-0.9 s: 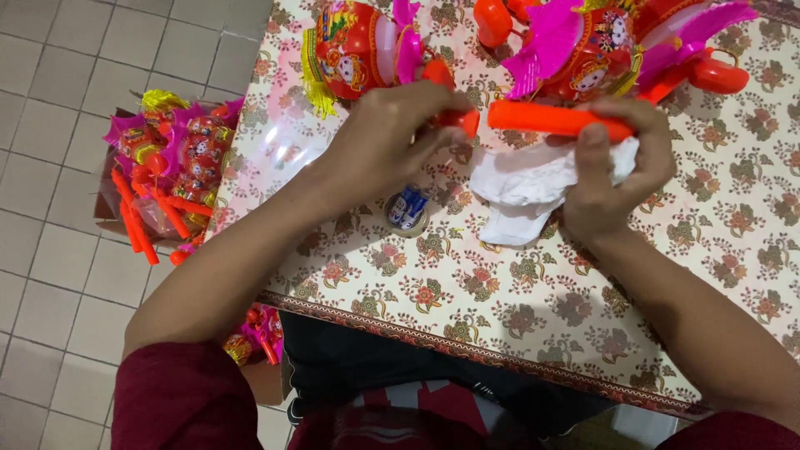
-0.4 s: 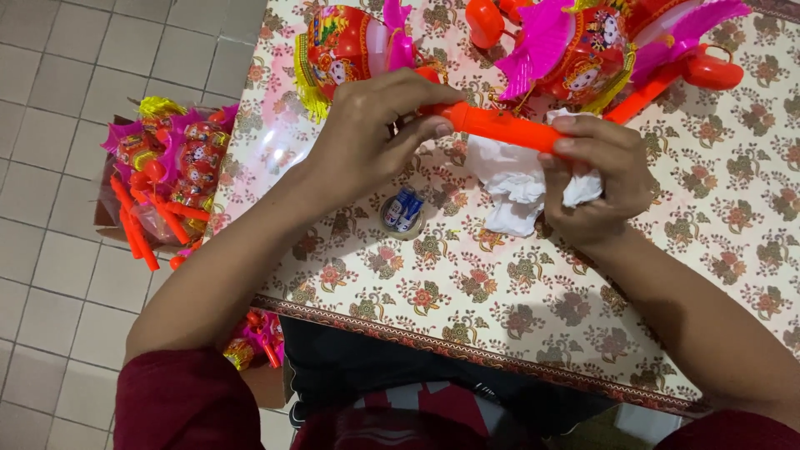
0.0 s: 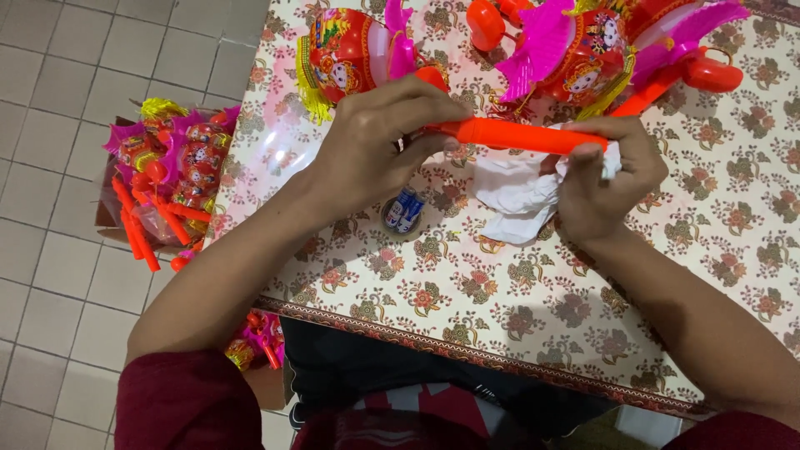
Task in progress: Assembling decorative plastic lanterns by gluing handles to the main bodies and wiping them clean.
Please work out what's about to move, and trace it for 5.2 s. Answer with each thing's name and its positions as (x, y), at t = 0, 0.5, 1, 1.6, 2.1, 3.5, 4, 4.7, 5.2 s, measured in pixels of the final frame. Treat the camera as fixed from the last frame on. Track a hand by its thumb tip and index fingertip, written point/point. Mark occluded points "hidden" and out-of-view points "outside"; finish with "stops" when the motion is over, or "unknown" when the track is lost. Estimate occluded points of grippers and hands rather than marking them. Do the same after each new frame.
red plastic lantern with pink roof and yellow fringe: (354, 54) (354, 54) (354, 54) (354, 54) (354, 54) (375, 33) (473, 101) (464, 101) (438, 66)
orange plastic handle tube: (535, 138) (529, 133) (523, 130) (499, 143) (491, 146) (500, 110) hidden hidden hidden
white wiping cloth: (522, 194) (521, 195) (512, 201) (513, 205) (509, 209) (513, 211) (491, 239) (489, 264) (491, 261)
left hand: (459, 137)/(469, 111) (455, 131)/(465, 106) (452, 127)/(462, 101) (454, 131)/(466, 112) (454, 132)/(466, 116) (399, 63)/outside (463, 166)/(448, 67) (462, 185)/(437, 63) (445, 142)/(406, 43)
right hand: (592, 153)/(569, 128) (591, 135)/(566, 145) (554, 145)/(565, 126) (542, 152)/(535, 152) (532, 155)/(517, 158) (549, 129)/(562, 98) (504, 181)/(475, 171) (480, 212)/(470, 198) (485, 199)/(479, 212)

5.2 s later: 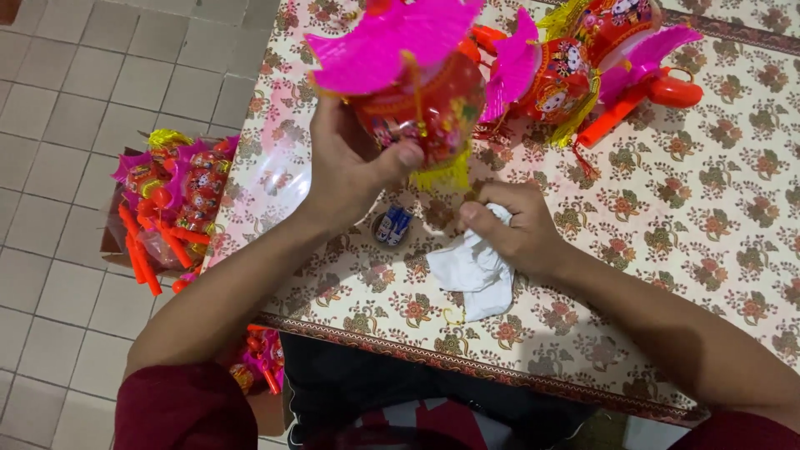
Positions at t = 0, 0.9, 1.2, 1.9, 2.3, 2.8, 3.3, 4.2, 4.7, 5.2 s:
red plastic lantern with pink roof and yellow fringe: (412, 90) (419, 102) (469, 147) (463, 149) (432, 111) (375, 74) (361, 117) (353, 107) (121, 241) (182, 280)
white wiping cloth: (475, 269) (474, 261) (474, 261) (479, 250) (475, 244) (471, 234) (472, 183) (399, 237) stops
left hand: (420, 155)/(385, 71) (423, 162)/(391, 87) (452, 207)/(445, 119) (455, 220)/(431, 99) (429, 178)/(406, 87) (380, 123)/(350, 57) (305, 149)/(349, 73) (299, 143)/(346, 52) (104, 259)/(73, 195) (177, 295)/(165, 267)
right hand: (465, 210)/(462, 223) (461, 225)/(468, 226) (467, 218)/(472, 211) (506, 220)/(505, 198) (481, 214)/(486, 204) (470, 213)/(478, 203) (454, 185)/(484, 123) (370, 89)/(358, 56) (149, 213)/(146, 141) (175, 260)/(196, 246)

